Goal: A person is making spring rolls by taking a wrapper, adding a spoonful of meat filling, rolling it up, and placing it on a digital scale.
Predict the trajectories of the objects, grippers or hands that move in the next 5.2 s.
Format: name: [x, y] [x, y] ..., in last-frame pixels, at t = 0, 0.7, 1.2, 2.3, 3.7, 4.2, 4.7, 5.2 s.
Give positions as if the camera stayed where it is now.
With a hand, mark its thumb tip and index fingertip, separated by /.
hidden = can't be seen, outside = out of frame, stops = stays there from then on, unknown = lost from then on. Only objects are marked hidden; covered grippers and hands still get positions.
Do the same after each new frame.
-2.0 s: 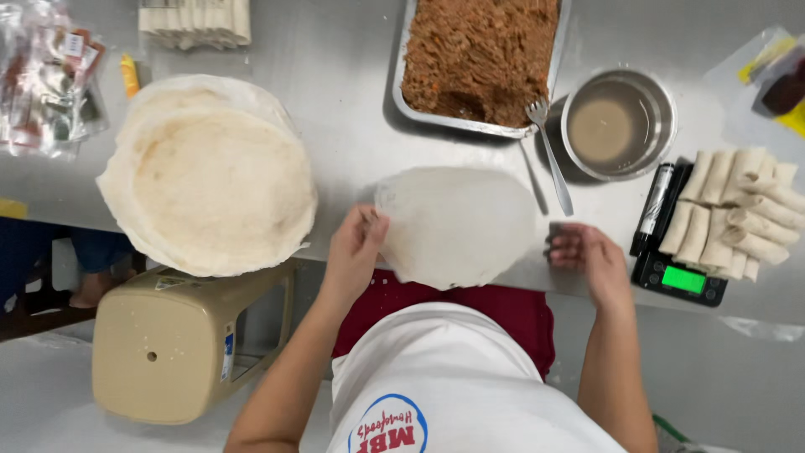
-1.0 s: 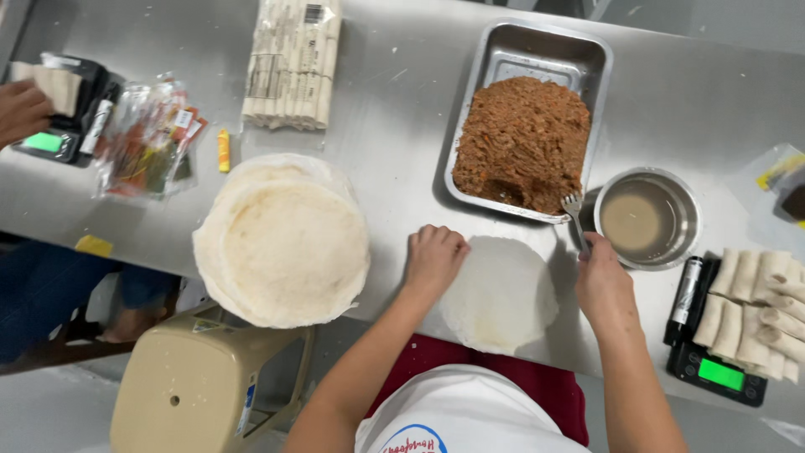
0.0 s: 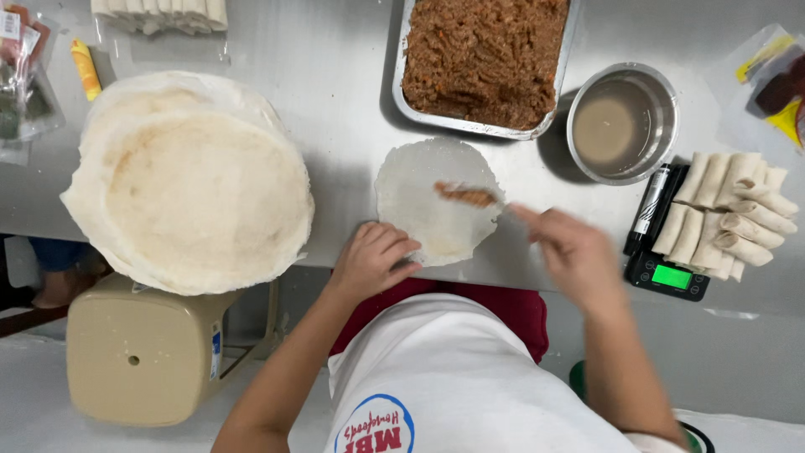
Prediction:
thin wrapper made into a spring roll: [438, 201] [438, 201] [438, 201] [444, 228] [462, 225] [434, 223] [431, 229] [447, 224]
metal fork: [506, 206] [566, 144] [492, 243] [550, 160] [559, 145] stops
forkful of meat filling: [465, 195] [439, 226] [435, 227] [450, 241] hidden hidden hidden hidden
left hand: [419, 263]/[417, 246] [419, 257]/[422, 252] [431, 258]/[425, 256] [437, 249]/[434, 248] [464, 136]/[453, 128] [434, 245]/[431, 236] [389, 243]/[395, 229] [438, 240]/[449, 238]
right hand: [538, 233]/[514, 222] [609, 187]/[584, 165] [519, 254]/[496, 240] [595, 208]/[567, 181] [434, 255]/[425, 230] [442, 248]/[434, 236] [411, 245]/[406, 240] [456, 242]/[444, 210]

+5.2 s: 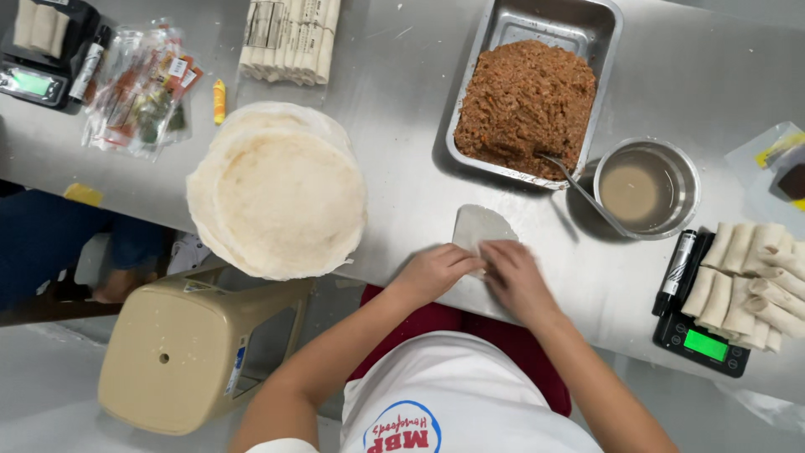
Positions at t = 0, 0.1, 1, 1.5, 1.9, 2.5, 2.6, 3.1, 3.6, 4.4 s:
thin wrapper made into a spring roll: [482, 235] [490, 237] [481, 233] [484, 266] [483, 270] [484, 263] [487, 261] [486, 257] [489, 248] [610, 325]
left hand: [470, 264]/[480, 264] [480, 270]/[488, 267] [471, 271]/[486, 260] [478, 300]/[493, 295] [475, 300]/[485, 298] [475, 274]/[471, 272] [473, 276]/[475, 268] [476, 265]/[482, 255] [479, 257]/[482, 252] [585, 332]/[589, 311]
right hand: [485, 276]/[477, 243] [519, 279]/[519, 268] [642, 257]/[627, 229] [497, 326]/[496, 267] [489, 287]/[493, 240] [478, 292]/[480, 278] [483, 287]/[482, 276] [486, 273]/[486, 259] [510, 267]/[494, 255] [585, 336]/[584, 317]

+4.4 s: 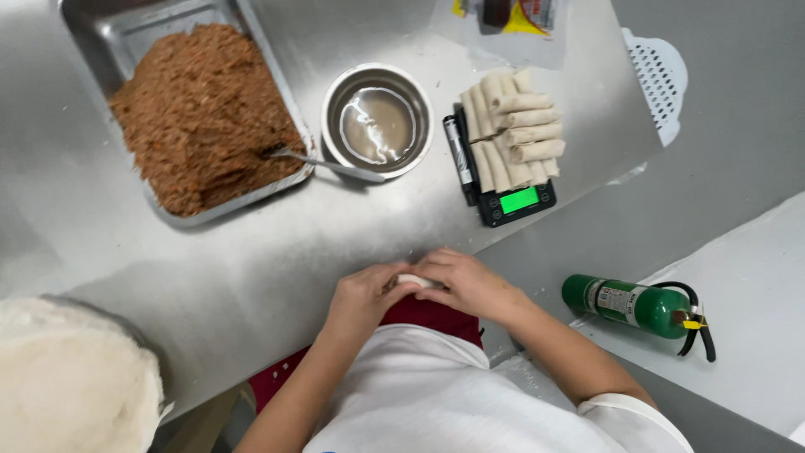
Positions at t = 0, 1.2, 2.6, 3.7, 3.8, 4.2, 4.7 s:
thin wrapper made into a spring roll: [414, 281] hidden [532, 150] stops
thin round wrapper: hidden hidden [276, 269] [285, 283] [284, 289] [289, 333] [377, 285]
bunch of round wrappers: hidden [16, 421] [292, 264] [317, 292] [318, 296] [304, 336] outside
left hand: [414, 286]/[407, 265] [92, 418]/[52, 416] [335, 302]/[329, 293] [262, 294]/[264, 288] [275, 298]/[267, 277] [237, 325]/[237, 318] outside
right hand: [414, 293]/[404, 275] [374, 281]/[360, 280] [346, 292]/[335, 266] [339, 273]/[334, 256] [324, 274]/[326, 251] [334, 285]/[307, 277] [374, 260]/[372, 244]

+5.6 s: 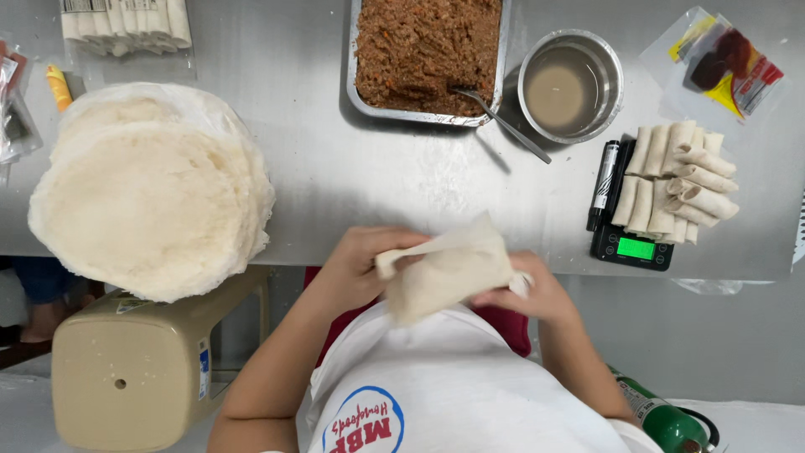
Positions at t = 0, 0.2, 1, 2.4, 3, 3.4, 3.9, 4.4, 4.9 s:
thin round wrapper: [449, 267] [409, 203] [411, 189] [413, 211] [418, 213] [429, 201] [435, 203] [439, 201] [444, 197]
left hand: [419, 257]/[437, 246] [356, 199]/[343, 152] [447, 240]/[447, 232] [443, 253]/[444, 249] [446, 264]/[445, 265] [418, 249]/[430, 242] [450, 242]/[451, 242] [460, 259]/[461, 238] [446, 222]/[453, 203]
right hand: [479, 304]/[474, 277] [455, 225]/[461, 212] [465, 234]/[464, 209] [455, 268]/[456, 243] [453, 275]/[458, 247] [489, 247]/[489, 226] [483, 253]/[482, 237] [465, 262]/[467, 248] [448, 250]/[451, 250]

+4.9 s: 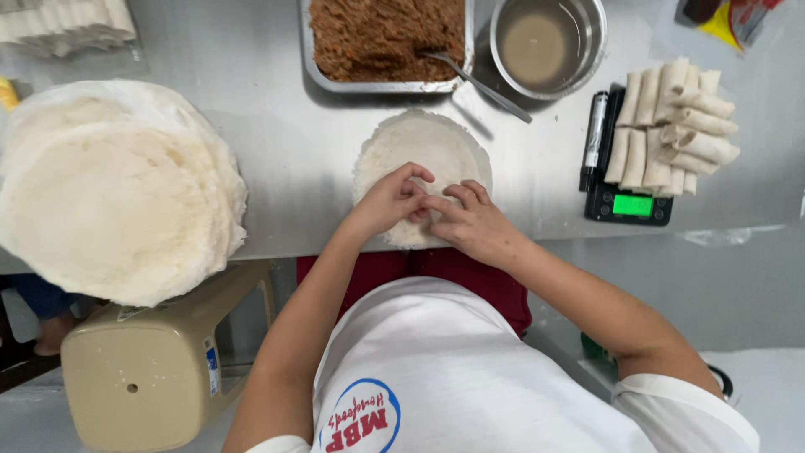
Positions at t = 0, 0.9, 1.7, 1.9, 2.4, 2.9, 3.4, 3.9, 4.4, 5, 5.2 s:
thin round wrapper: [421, 174] [378, 194] [378, 194] [381, 194] [382, 193] [376, 195] [377, 200] [379, 199] [375, 207] [377, 216] [383, 222]
left hand: [426, 199]/[432, 179] [419, 221]/[420, 223] [422, 221]/[422, 223] [423, 225]/[427, 225] [420, 220]/[426, 220] [407, 219]/[425, 197] [400, 218]/[414, 196] [404, 206]/[419, 182] [415, 219]/[414, 181] [395, 204]/[388, 193] [381, 212]/[394, 178]
right hand: [431, 228]/[434, 228] [425, 225]/[419, 221] [438, 218]/[437, 218] [435, 219]/[438, 206] [433, 222]/[435, 197] [426, 225]/[430, 191] [417, 213]/[429, 187] [426, 191]/[420, 176] [418, 191]/[418, 168] [393, 183]/[403, 172] [410, 183]/[403, 175]

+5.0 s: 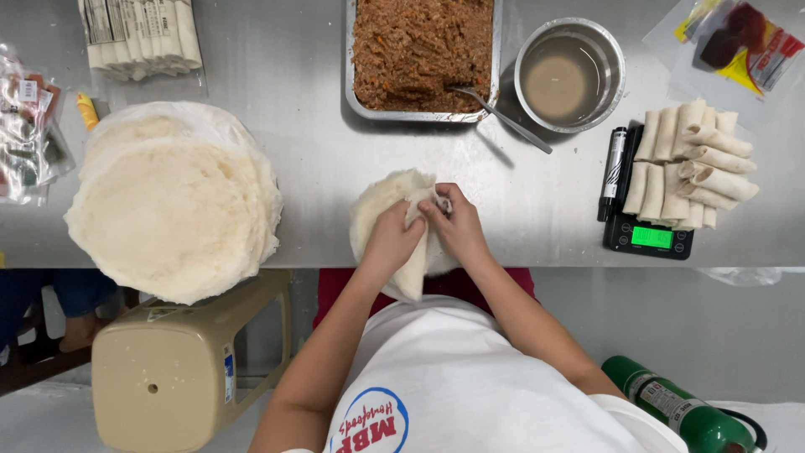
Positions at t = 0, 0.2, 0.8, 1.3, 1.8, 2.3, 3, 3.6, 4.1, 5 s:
thin round wrapper: [405, 232] [411, 238] [423, 233] [410, 234] [373, 234] [352, 221] [389, 203] [405, 201] [402, 198] [410, 200]
thin round wrapper: [439, 233] [443, 231] [453, 232] [457, 229] [634, 148] [204, 174] stops
left hand: [423, 221]/[416, 211] [410, 227]/[423, 197] [403, 214]/[406, 188] [389, 195]/[385, 201] [329, 217]/[323, 220] [376, 181]/[389, 172] [406, 220]/[408, 216] [427, 270]/[426, 251] [427, 236]/[427, 236] [417, 214]/[416, 206]
right hand: [422, 201]/[431, 191] [437, 202]/[431, 195] [446, 199]/[441, 192] [459, 194]/[463, 189] [488, 176]/[503, 160] [476, 187]/[429, 195] [463, 230]/[451, 219] [466, 251]/[455, 233] [442, 255]/[447, 222] [456, 228]/[458, 227]

